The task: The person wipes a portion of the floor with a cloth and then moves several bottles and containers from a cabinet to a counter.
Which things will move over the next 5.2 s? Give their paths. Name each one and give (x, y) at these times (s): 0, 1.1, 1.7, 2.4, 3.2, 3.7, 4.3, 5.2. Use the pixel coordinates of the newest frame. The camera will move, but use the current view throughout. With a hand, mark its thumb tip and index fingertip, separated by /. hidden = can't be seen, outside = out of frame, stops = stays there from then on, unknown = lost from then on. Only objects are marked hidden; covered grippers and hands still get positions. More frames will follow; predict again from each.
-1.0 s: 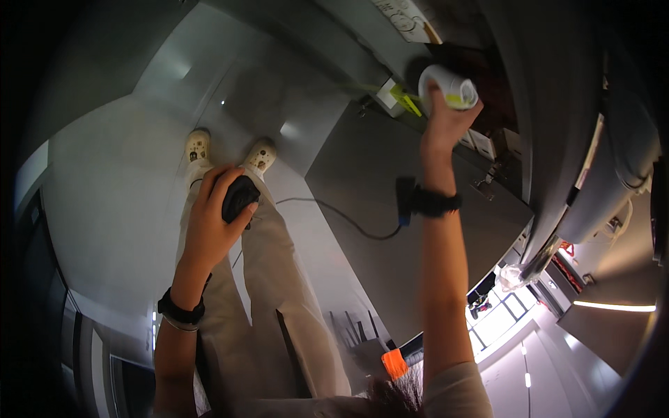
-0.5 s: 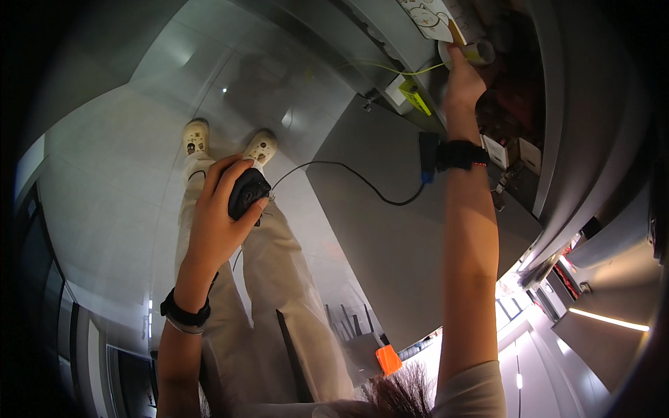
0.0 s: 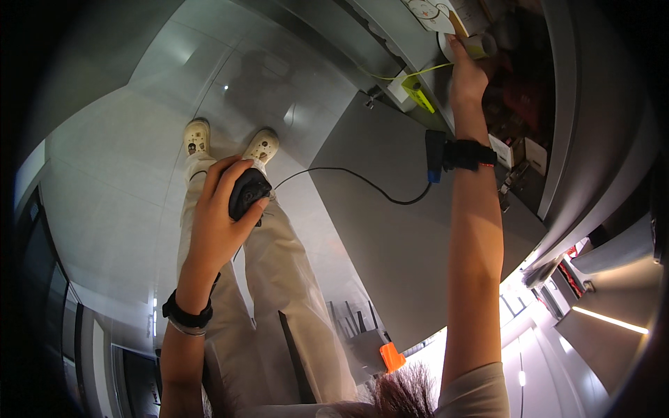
dark bunched cloth: (249, 193) (258, 206) (249, 207) (235, 202) hidden hidden (72, 260) (172, 14)
gray cabinet door: (410, 219) (410, 219) (410, 219) (410, 219) (428, 232) (408, 243) (407, 246) (503, 226)
gray cabinet door: (84, 57) (84, 57) (84, 57) (84, 57) hidden hidden (118, 1) hidden
left hand: (259, 200)/(251, 161) (269, 212)/(260, 176) (262, 212)/(249, 177) (246, 210)/(234, 173) unknown
right hand: (448, 36)/(482, 37) (392, 94)/(397, 90) (323, 111)/(322, 113) (470, 100)/(461, 87) (415, 296)/(426, 296) (384, 286)/(393, 280) (377, 283)/(386, 278) (406, 179)/(371, 156)

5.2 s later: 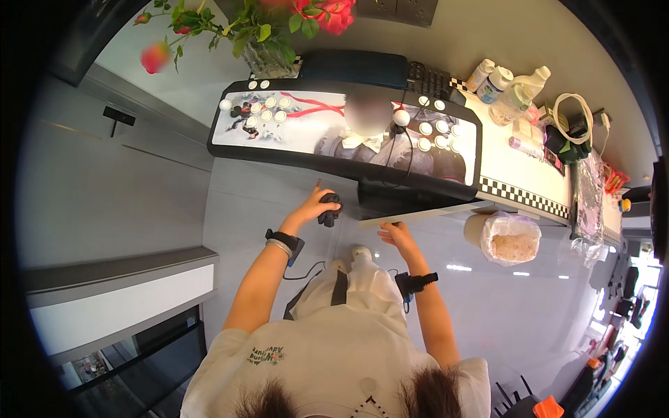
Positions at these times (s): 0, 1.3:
dark bunched cloth: (329, 209) (285, 203)
left hand: (338, 204)/(335, 194) (296, 202)/(288, 191)
right hand: (384, 221)/(384, 224) (379, 167)/(373, 150)

